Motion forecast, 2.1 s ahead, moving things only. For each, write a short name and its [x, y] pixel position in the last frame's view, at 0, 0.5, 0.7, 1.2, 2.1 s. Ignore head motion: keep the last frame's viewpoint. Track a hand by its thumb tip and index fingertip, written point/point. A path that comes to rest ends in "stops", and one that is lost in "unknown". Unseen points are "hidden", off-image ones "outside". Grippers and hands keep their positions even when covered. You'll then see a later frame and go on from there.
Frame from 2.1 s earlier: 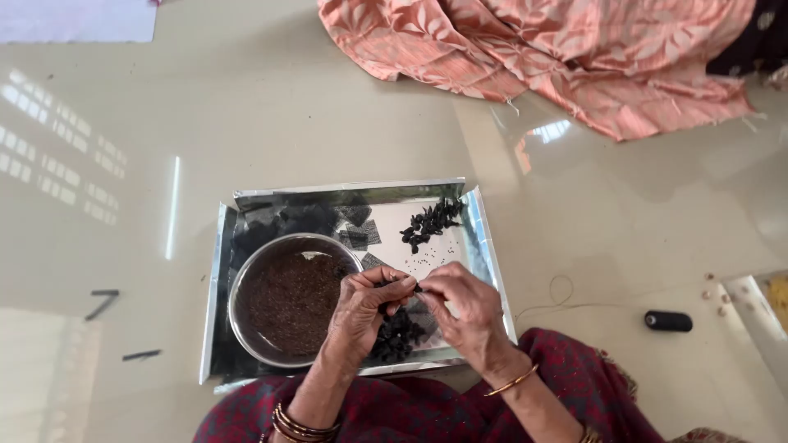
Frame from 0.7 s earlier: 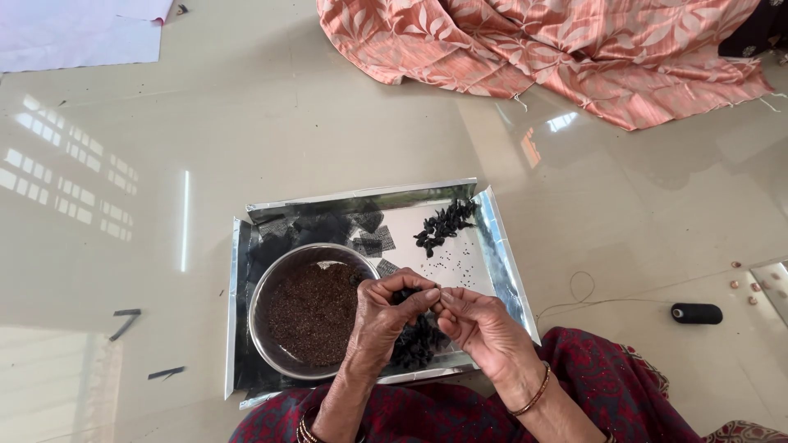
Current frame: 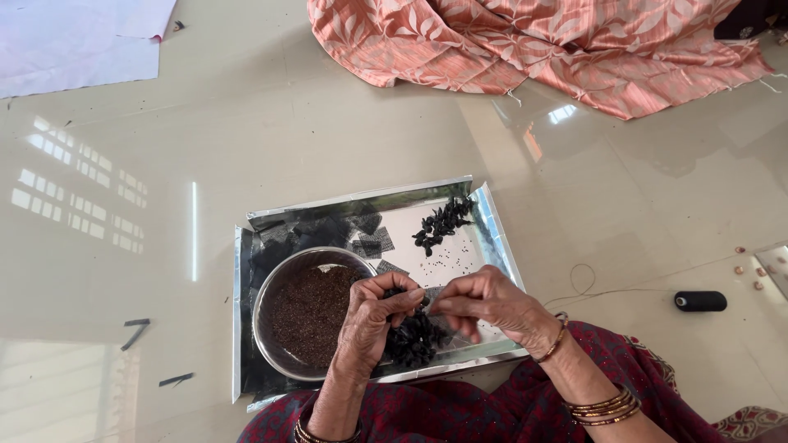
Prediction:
left hand: [422, 295]/[417, 299] [419, 287]/[415, 291] [425, 290]/[420, 292] [433, 294]/[429, 298] [448, 300]/[444, 301]
right hand: [442, 307]/[433, 310] [453, 272]/[439, 292] [457, 267]/[446, 285] [462, 258]/[450, 271] [456, 282]/[455, 294]

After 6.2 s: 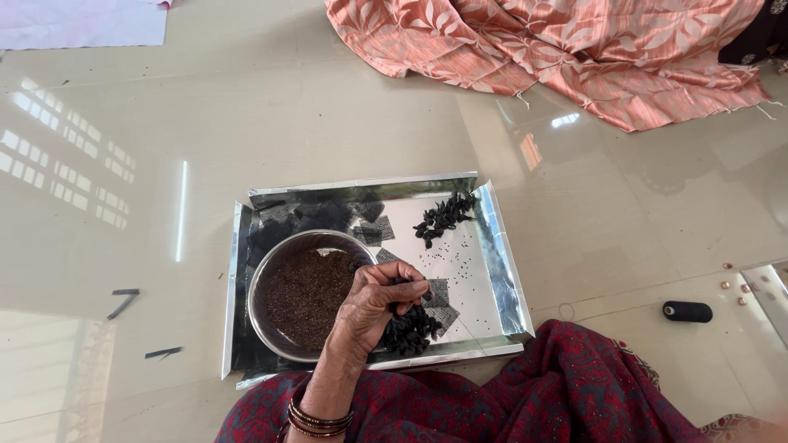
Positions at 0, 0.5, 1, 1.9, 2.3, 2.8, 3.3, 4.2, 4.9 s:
left hand: [423, 285]/[419, 285] [416, 291]/[413, 291] [421, 293]/[418, 292] [421, 297]/[416, 295] [425, 303]/[417, 299] [431, 313]/[430, 307] [421, 287]/[423, 284] stops
right hand: [613, 341]/[589, 325] [434, 310]/[427, 303] [454, 276]/[446, 286] [457, 293]/[440, 245] [458, 317]/[426, 283] [468, 315]/[424, 289] [468, 317]/[442, 288] [620, 256]/[620, 243] [494, 282]/[480, 290]

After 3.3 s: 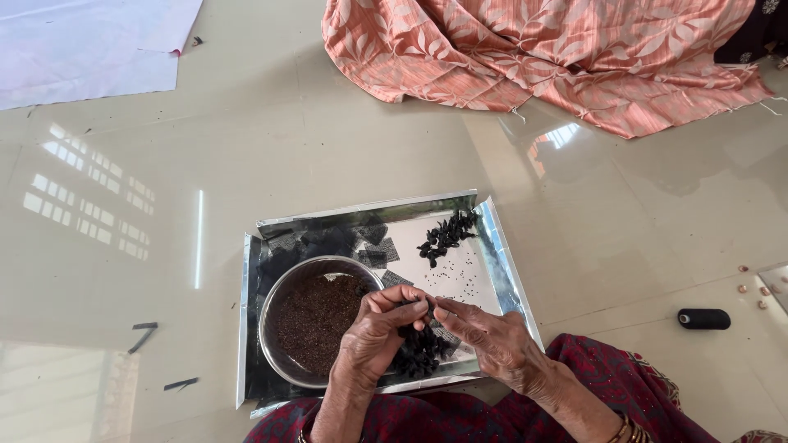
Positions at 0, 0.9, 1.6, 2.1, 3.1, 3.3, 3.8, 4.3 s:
right hand: [472, 331]/[442, 304] [625, 259]/[625, 246] [493, 295]/[480, 303] [479, 278]/[465, 244] [469, 322]/[424, 306] [461, 332]/[432, 304] [561, 260]/[566, 256] [517, 293]/[501, 260]

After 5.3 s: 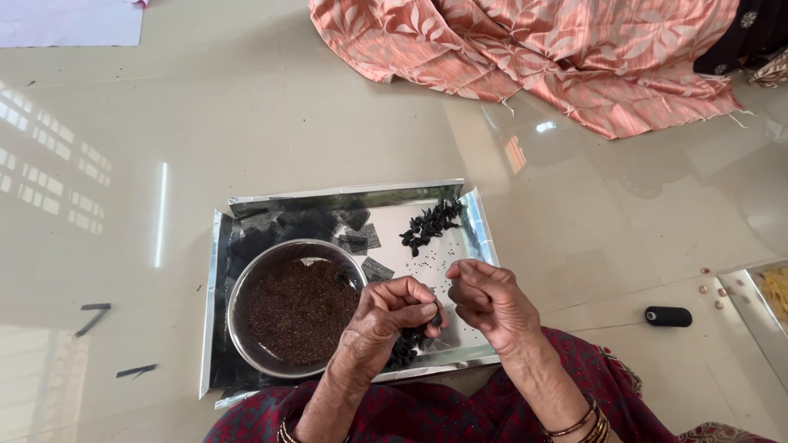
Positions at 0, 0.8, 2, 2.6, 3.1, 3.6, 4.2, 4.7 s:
black fabric bud garland: [406, 345] [401, 344] [399, 335] [390, 335] [397, 340] [405, 337] stops
small black fabric bud: hidden hidden [418, 250] hidden hidden [429, 274] [420, 282] [423, 288]
left hand: [433, 305]/[431, 305] [412, 295]/[419, 270] [397, 275]/[401, 281] [405, 281]/[404, 281] [410, 284]/[411, 288] [415, 286]/[414, 287] [418, 287]/[418, 284] [416, 286]/[411, 291]
right hand: [469, 266]/[456, 274] [487, 255]/[472, 260] [501, 252]/[496, 251] [414, 255]/[428, 252] [413, 250]/[419, 246] [444, 278]/[437, 270] [435, 280]/[432, 279] [430, 299]/[431, 281]

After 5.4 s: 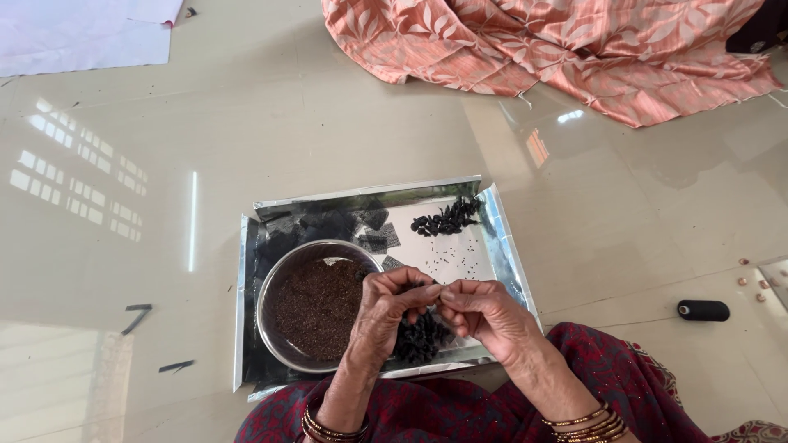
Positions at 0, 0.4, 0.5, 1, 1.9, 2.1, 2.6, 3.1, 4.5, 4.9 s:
left hand: [435, 289]/[433, 293] [431, 287]/[429, 292] [430, 288]/[427, 292] [428, 289]/[424, 293] [430, 288]/[427, 291] [432, 289]/[429, 293] [442, 300]/[440, 295] [440, 298]/[438, 300] [440, 306]/[437, 291] [438, 312]/[439, 305]
right hand: [448, 293]/[443, 299] [442, 297]/[442, 290] [438, 299]/[441, 288] [440, 300]/[428, 294] [458, 279]/[448, 288] [460, 280]/[450, 287] [455, 294]/[444, 304] [475, 281]/[469, 293] [476, 306]/[435, 279] [479, 310]/[434, 289]

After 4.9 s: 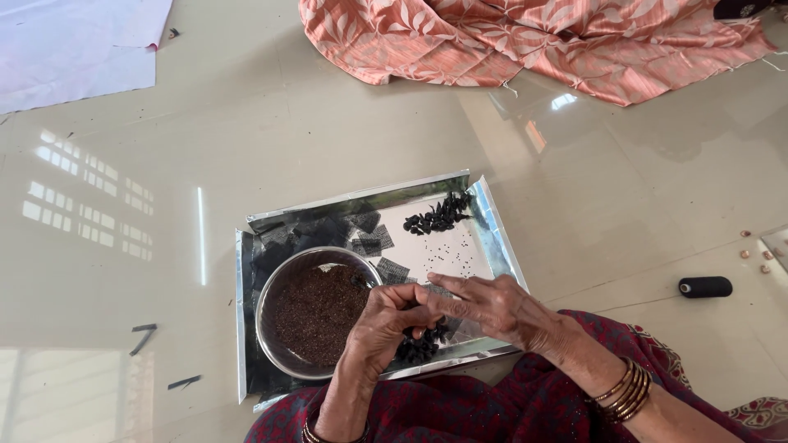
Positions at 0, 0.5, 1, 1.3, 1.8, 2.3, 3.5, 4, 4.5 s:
black fabric bud garland: [421, 342] [425, 336] [420, 336] [411, 341] [398, 338] [402, 337] [414, 338] [414, 340] [414, 346]
left hand: [434, 312]/[435, 304] [422, 291]/[423, 288] [425, 292]/[424, 291] [420, 292]/[419, 289] [406, 291]/[405, 286] [423, 300]/[422, 295] [405, 283]/[403, 281] [417, 293]/[413, 290] [429, 309]/[429, 301]
right hand: [474, 307]/[424, 290] [471, 326]/[446, 296] [592, 231]/[594, 218] [617, 232]/[607, 210] [460, 283]/[448, 298] [438, 263]/[430, 276] [477, 267]/[466, 278] [458, 292]/[426, 260] [469, 301]/[418, 285]

